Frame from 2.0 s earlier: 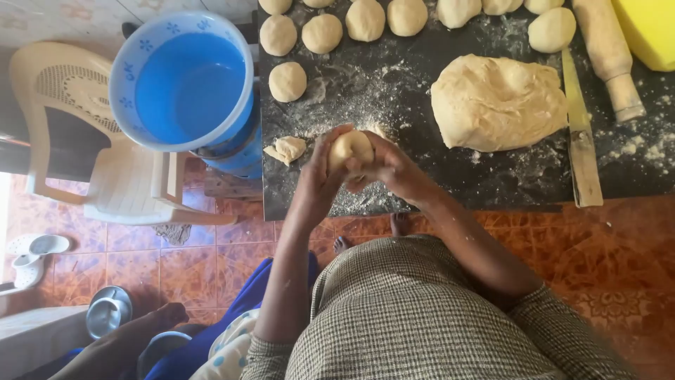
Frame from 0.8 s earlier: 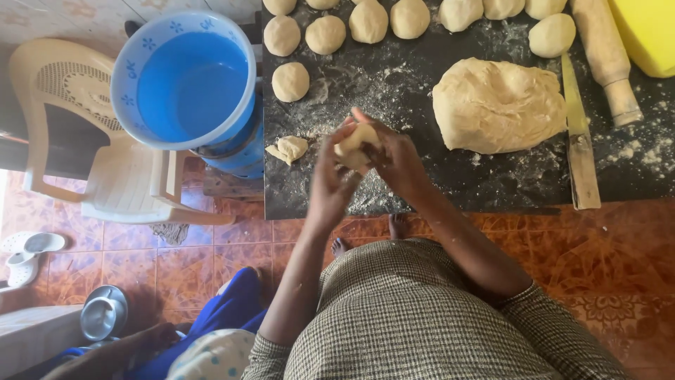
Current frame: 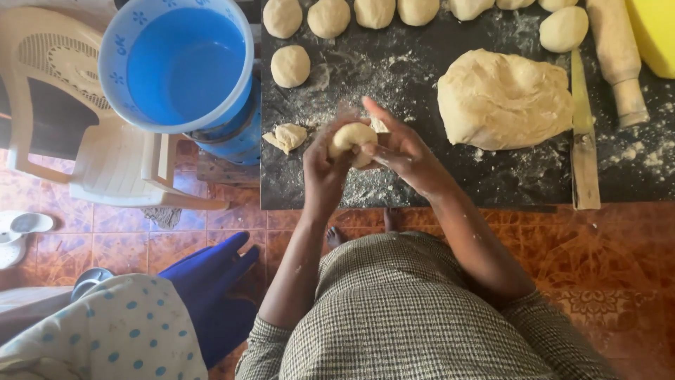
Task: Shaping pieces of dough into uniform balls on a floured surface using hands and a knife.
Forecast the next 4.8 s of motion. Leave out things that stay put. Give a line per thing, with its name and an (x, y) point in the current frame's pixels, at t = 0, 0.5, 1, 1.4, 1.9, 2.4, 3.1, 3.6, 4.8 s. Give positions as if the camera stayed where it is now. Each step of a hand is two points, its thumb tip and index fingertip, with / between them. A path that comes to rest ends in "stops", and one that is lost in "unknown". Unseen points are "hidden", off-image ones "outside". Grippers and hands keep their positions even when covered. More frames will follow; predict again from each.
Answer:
smooth dough ball: (353, 142) (356, 135) (365, 131) (355, 132) (361, 129) (314, 136) (353, 124) (340, 59) (340, 59)
wooden-handled knife: (583, 131) (583, 131) (583, 131) (583, 131) (583, 131) (583, 131) (583, 131) (583, 131) (513, 158)
small dough scrap: (286, 137) (286, 137) (286, 137) (286, 137) (286, 137) (286, 137) (286, 137) (320, 138) (346, 147)
small dough scrap: (379, 125) (379, 125) (379, 125) (379, 125) (379, 125) (379, 125) (380, 126) (381, 127) (399, 146)
left hand: (355, 147)/(360, 123) (354, 138)/(373, 131) (375, 161)/(360, 100) (353, 141)/(356, 103) (360, 153)/(367, 117) (270, 120)/(296, 104) (268, 140)/(294, 110) (320, 151)/(313, 132) (476, 99)/(465, 67)
right hand: (364, 150)/(362, 102) (358, 145)/(354, 99) (377, 126)/(369, 104) (349, 151)/(351, 112) (361, 140)/(360, 109) (332, 210)/(309, 181) (329, 138)/(345, 99) (380, 141)/(372, 107) (511, 221)/(540, 186)

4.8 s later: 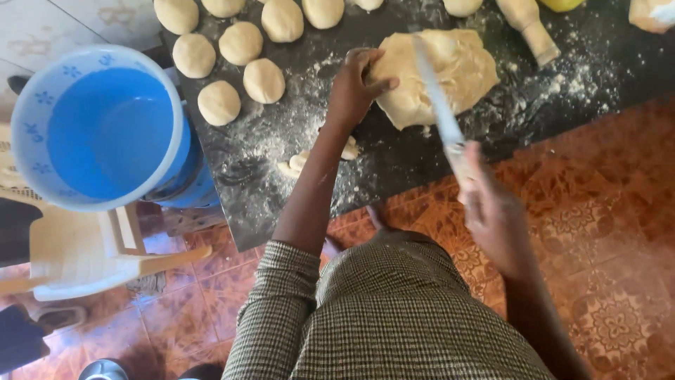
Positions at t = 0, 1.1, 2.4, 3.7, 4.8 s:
ball-sized dough portion: hidden (375, 99) (233, 145) (275, 182) (301, 175)
wooden-handled knife: (448, 129) (405, 177) (516, 92) (497, 95) (497, 95)
left hand: (400, 81)/(381, 53) (348, 96)/(364, 81) (226, 154)/(205, 138) (275, 195)/(265, 180) (321, 175)/(295, 149)
right hand: (466, 187)/(479, 149) (437, 248)/(430, 193) (525, 138)/(530, 103) (295, 186)/(288, 174) (322, 179)/(306, 152)

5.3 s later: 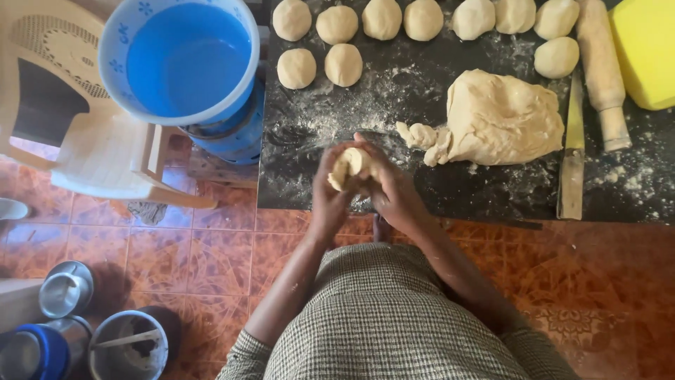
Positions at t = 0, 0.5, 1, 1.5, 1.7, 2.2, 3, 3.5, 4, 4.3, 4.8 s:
ball-sized dough portion: (348, 167) (348, 159) (334, 156) (348, 157) (368, 151) (382, 154) (389, 179) (473, 169) (404, 149) (397, 164) (376, 159)
tiny dough scrap: hidden hidden hidden hidden hidden hidden hidden (221, 139) (325, 146) stops
left hand: (367, 178)/(356, 147) (351, 159)/(350, 135) (335, 161)/(336, 133) (351, 165)/(350, 139) (382, 171)/(368, 131) (370, 180)/(385, 137) (365, 196)/(366, 191) (244, 137)/(232, 127) (414, 184)/(405, 147) (401, 184)/(396, 148) (381, 182)/(383, 143)
right hand: (359, 185)/(356, 143) (367, 186)/(358, 139) (345, 197)/(351, 132) (355, 172)/(354, 121) (363, 171)/(362, 127) (382, 153)/(381, 132) (381, 192)/(377, 173) (472, 176)/(474, 160) (426, 169)/(425, 126) (393, 150)/(388, 141) (396, 178)/(392, 131)

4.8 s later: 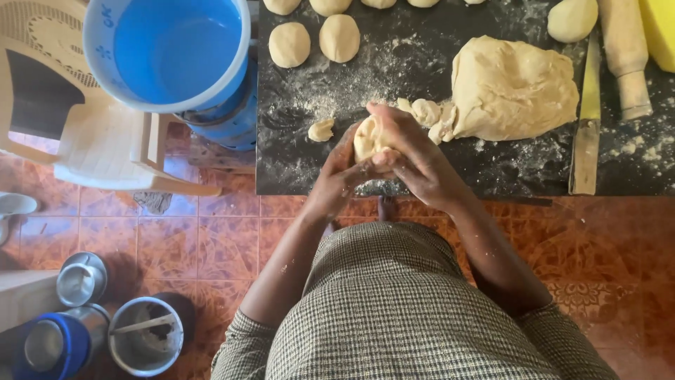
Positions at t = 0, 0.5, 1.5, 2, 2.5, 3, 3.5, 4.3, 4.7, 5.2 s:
ball-sized dough portion: (372, 141) (386, 142) (362, 161) (345, 124) (359, 139) (357, 137) (365, 138) (364, 138) (357, 132) (349, 133)
left hand: (379, 165)/(380, 124) (395, 170)/(403, 130) (319, 176)/(321, 141) (343, 120)/(347, 98) (356, 142)/(353, 110) (357, 137)/(355, 106) (371, 146)/(367, 111) (360, 156)/(366, 111) (363, 162)/(359, 112) (341, 147)/(312, 89)
right hand: (394, 161)/(388, 110) (393, 146)/(392, 125) (370, 157)/(368, 141) (377, 161)/(369, 93) (377, 159)/(368, 114) (376, 160)/(375, 104) (370, 174)/(374, 106) (368, 134)/(364, 100) (357, 135)/(354, 100) (358, 141)/(351, 101)

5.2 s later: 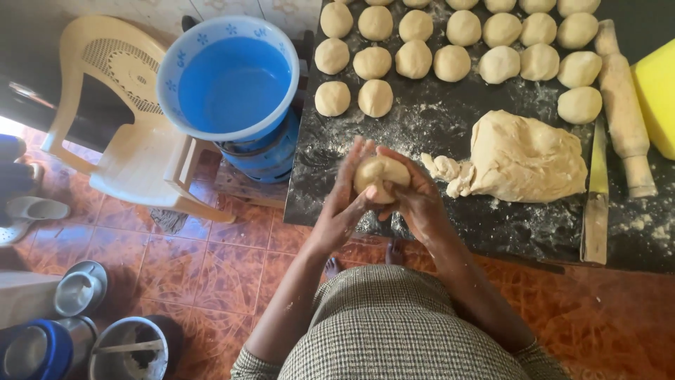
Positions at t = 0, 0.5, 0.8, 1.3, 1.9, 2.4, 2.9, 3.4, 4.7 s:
ball-sized dough portion: (381, 178) (380, 181) (368, 187) (368, 184) (327, 182) (371, 210) (385, 227) (377, 224) (415, 98)
small dough scrap: (443, 167) (443, 167) (443, 167) (443, 167) (443, 167) (443, 167) (443, 167) (443, 167) (436, 180)
left hand: (375, 189)/(356, 139) (395, 199)/(381, 154) (368, 186)/(367, 162) (365, 189)/(357, 153) (294, 155)/(319, 141) (363, 189)/(380, 185) (412, 186)/(397, 178) (358, 177)/(388, 163) (361, 181)/(362, 168)
right hand: (387, 187)/(384, 152) (380, 184)/(384, 152) (379, 214)/(374, 153) (377, 209)/(369, 152) (324, 288)/(308, 231) (372, 211)/(356, 192) (385, 247)/(372, 219) (354, 260)/(363, 219) (461, 211)/(425, 187)

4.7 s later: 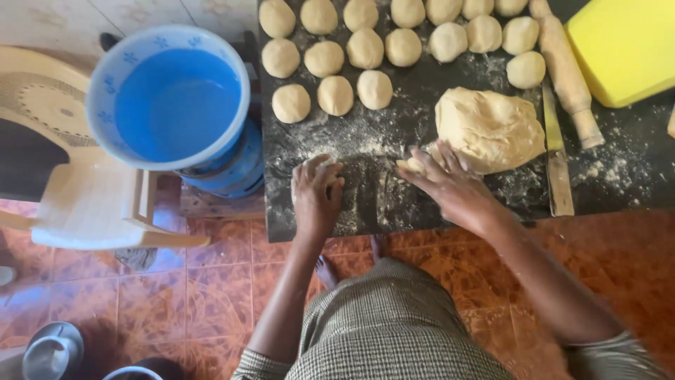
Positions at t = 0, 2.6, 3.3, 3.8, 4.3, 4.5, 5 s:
wooden-handled knife: (556, 150) (556, 150) (556, 150) (556, 150) (567, 152) (580, 163) (484, 172)
small dough scrap: (413, 166) hidden (346, 168) stops
small dough scrap: (435, 158) hidden (363, 171) stops
tiny dough scrap: (333, 179) (325, 185) (320, 190) (340, 163) stops
left hand: (341, 182)/(339, 169) (326, 191)/(327, 175) (325, 191)/(323, 179) (336, 178)/(339, 137) (483, 178)/(494, 131) (475, 173)/(478, 152) (461, 169)/(459, 158)
right hand: (445, 193)/(405, 176) (517, 123)/(509, 95) (406, 65)/(392, 36) (399, 175)/(381, 131) (561, 180)/(587, 154) (590, 200)/(607, 166) (514, 216)/(506, 183)

